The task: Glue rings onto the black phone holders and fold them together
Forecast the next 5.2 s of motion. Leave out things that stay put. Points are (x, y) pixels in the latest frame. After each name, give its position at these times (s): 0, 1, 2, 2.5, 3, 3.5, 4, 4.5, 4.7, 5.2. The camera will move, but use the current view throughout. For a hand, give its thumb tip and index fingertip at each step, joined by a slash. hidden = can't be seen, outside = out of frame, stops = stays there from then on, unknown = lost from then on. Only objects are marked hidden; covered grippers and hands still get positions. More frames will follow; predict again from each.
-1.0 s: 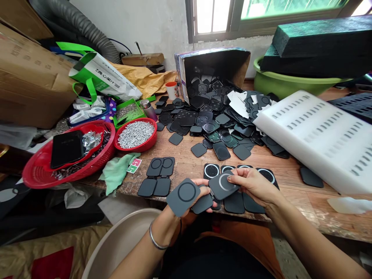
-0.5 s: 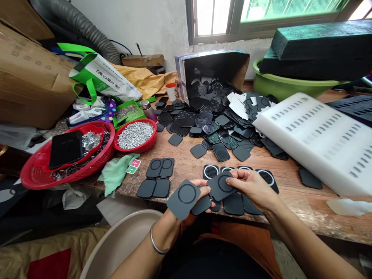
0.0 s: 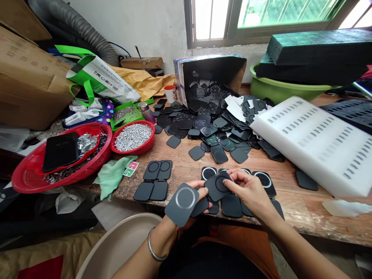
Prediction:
black hinged phone holder: (209, 198) (210, 199) (213, 196) (223, 207) (143, 179) (138, 180) stops
black hinged phone holder: (209, 181) (209, 181) (209, 181) (209, 181) (209, 181) (209, 181) (209, 181) (194, 184) (190, 190) (192, 198)
black adhesive cover with embossed ring: (219, 186) (220, 186) (221, 183) (231, 195) (146, 170) stops
black adhesive cover with embossed ring: (182, 205) (184, 205) (186, 213) (193, 220) (128, 199) (181, 198) (221, 216) (223, 178) (216, 179) (208, 186)
left hand: (210, 188)/(213, 186) (213, 189)/(216, 185) (214, 190)/(217, 184) (222, 202)/(223, 207) (140, 176)/(138, 172) (194, 173)/(188, 160) (209, 185)/(203, 175) (198, 188)/(195, 175) (193, 184)/(196, 184) (199, 192)/(205, 189)
right hand: (225, 180)/(229, 185) (229, 180)/(230, 182) (236, 177)/(242, 168) (233, 172)/(229, 178) (228, 177)/(229, 185) (204, 189)/(197, 184) (241, 215)/(241, 222) (232, 173)/(232, 176) (225, 173)/(225, 175) (217, 177)/(219, 181)

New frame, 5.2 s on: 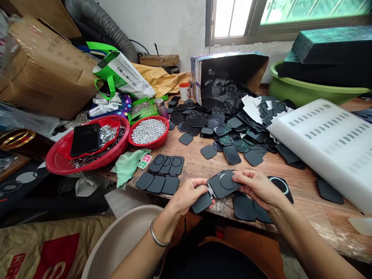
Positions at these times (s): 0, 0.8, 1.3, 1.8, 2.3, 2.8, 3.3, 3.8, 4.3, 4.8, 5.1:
black hinged phone holder: (210, 194) (213, 195) (213, 194) (214, 196) (218, 199) (155, 170) (148, 167) stops
black hinged phone holder: (242, 198) (242, 198) (242, 198) (242, 198) (242, 198) (242, 198) (242, 198) (239, 191) (226, 188) (225, 189) (224, 194)
black adhesive cover with embossed ring: (224, 184) (225, 184) (223, 184) (224, 184) (228, 188) (162, 161) (157, 160) stops
left hand: (212, 189)/(218, 187) (215, 188)/(218, 187) (216, 187)/(219, 184) (216, 187)/(219, 183) (221, 191)/(224, 189) (157, 164)/(154, 164) (212, 178)/(212, 170) (238, 212)/(248, 196) (224, 201)/(232, 187) (218, 191)/(225, 182) (218, 173)/(210, 156)
right hand: (232, 176)/(234, 180) (230, 178)/(235, 182) (230, 178)/(235, 183) (232, 178)/(236, 184) (228, 181)/(233, 180) (274, 173)/(268, 182) (306, 155)/(302, 156) (275, 151)/(271, 154) (255, 136)/(251, 137) (250, 112)/(251, 114) (242, 131)/(241, 130)

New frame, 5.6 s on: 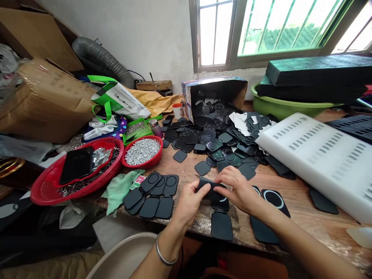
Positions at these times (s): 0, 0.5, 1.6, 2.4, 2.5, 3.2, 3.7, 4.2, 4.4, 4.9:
black hinged phone holder: (221, 214) (221, 214) (221, 214) (221, 214) (221, 214) (204, 196) (211, 206) (204, 206) (212, 220) (216, 225)
black two-ring sticker sheet with white backing: (209, 188) (206, 183) (208, 179) outside outside hidden hidden hidden hidden hidden
black adhesive cover with embossed ring: hidden hidden (211, 173) (235, 180) (231, 177) (242, 198) (230, 201) (247, 185) (234, 208) (228, 213)
black adhesive cover with embossed ring: hidden hidden (186, 214) outside (145, 266) (177, 220) (178, 230) (169, 226) (177, 227) (183, 232)
left hand: (212, 185)/(214, 185) (201, 179)/(202, 181) (210, 184)/(206, 182) (164, 262)/(175, 249) (184, 238)/(190, 233) (208, 197)/(204, 192) (215, 204)/(214, 201) (208, 205)/(207, 200) (215, 214)/(217, 212) (216, 219)/(222, 220)
right hand: (216, 187)/(215, 186) (216, 191)/(207, 183) (209, 193)/(202, 180) (244, 172)/(239, 171) (242, 178)/(236, 175) (247, 192)/(245, 179) (234, 200)/(233, 176) (251, 182)/(256, 190) (240, 196)/(245, 202) (232, 202)/(237, 208)

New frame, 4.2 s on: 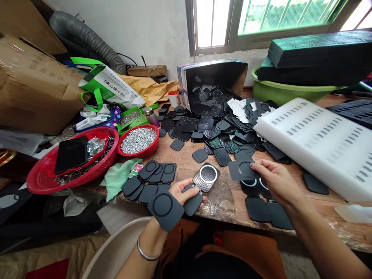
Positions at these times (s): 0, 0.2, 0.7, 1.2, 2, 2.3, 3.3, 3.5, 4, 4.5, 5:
black hinged phone holder: (199, 191) (207, 203) (211, 207) (211, 208) (213, 208) (213, 207) (211, 202) (211, 200) (213, 199) (215, 203) (171, 189)
black adhesive cover with embossed ring: (242, 170) (229, 191) (223, 196) (223, 197) (224, 197) (224, 196) (221, 191) (219, 189) (221, 187) (223, 190) (177, 176)
black adhesive cover with embossed ring: (166, 209) (174, 211) (179, 215) (180, 215) (181, 215) (182, 215) (184, 218) (185, 220) (186, 222) (187, 227) (150, 219)
left hand: (204, 189)/(203, 186) (210, 197)/(212, 196) (212, 202)/(217, 203) (213, 201)/(218, 202) (215, 200)/(217, 203) (215, 199)/(216, 204) (213, 195)/(215, 196) (212, 193)/(214, 195) (213, 193)/(217, 192) (217, 195)/(219, 197) (172, 184)/(172, 182)
right hand: (246, 167)/(251, 174) (235, 180)/(239, 186) (227, 185)/(232, 191) (227, 185)/(234, 193) (227, 185)/(233, 192) (227, 185)/(232, 190) (231, 185)/(230, 185) (236, 186)/(228, 181) (233, 179)/(242, 170) (229, 185)/(235, 177) (237, 172)/(238, 184)

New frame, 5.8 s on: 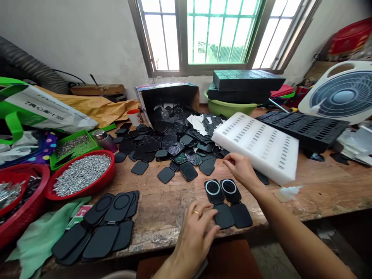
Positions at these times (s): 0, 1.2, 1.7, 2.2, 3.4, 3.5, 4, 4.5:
black hinged phone holder: (219, 204) (195, 218) (195, 220) (195, 220) (195, 220) (195, 220) (197, 221) (184, 217)
black adhesive cover with embossed ring: hidden hidden (163, 261) (134, 233) (168, 229) (169, 236) (207, 200) (202, 201)
black two-ring sticker sheet with white backing: hidden hidden (189, 148) (174, 189) (162, 179) stops
left hand: (214, 227)/(218, 212) (193, 237)/(194, 215) (188, 221)/(188, 204) (164, 193)/(164, 184) (178, 191)/(170, 181) (181, 195)/(174, 182) (197, 213)/(187, 202) (186, 228)/(180, 200)
right hand: (226, 160)/(225, 162) (195, 141)/(198, 137) (201, 139)/(200, 141) (183, 170)/(186, 175) (178, 219)/(165, 214) (177, 229)/(160, 224) (218, 201)/(220, 203) (208, 192)/(208, 194)

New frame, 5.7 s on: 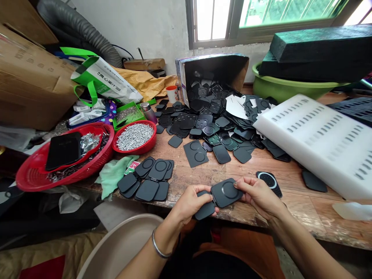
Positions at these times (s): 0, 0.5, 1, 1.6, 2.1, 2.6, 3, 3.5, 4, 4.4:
black hinged phone holder: (214, 201) (214, 200) (214, 199) (215, 196) (217, 196) (216, 198) (205, 202) (138, 175) stops
black adhesive cover with embossed ring: (226, 192) (226, 193) (224, 191) (225, 188) (227, 187) (225, 188) (216, 191) (146, 166) stops
left hand: (216, 199)/(218, 195) (216, 197)/(217, 196) (216, 195)/(217, 194) (217, 192)/(219, 191) (218, 192)/(220, 187) (218, 194)/(220, 189) (202, 196)/(205, 193) (141, 169)/(137, 161) (202, 165)/(196, 151) (195, 155)/(185, 136)
right hand: (233, 183)/(242, 189) (233, 183)/(239, 189) (234, 185)/(237, 190) (239, 185)/(236, 183) (238, 181)/(253, 167) (228, 181)/(233, 174) (228, 172)/(228, 186) (226, 179)/(229, 186) (247, 176)/(247, 181) (232, 197)/(233, 204)

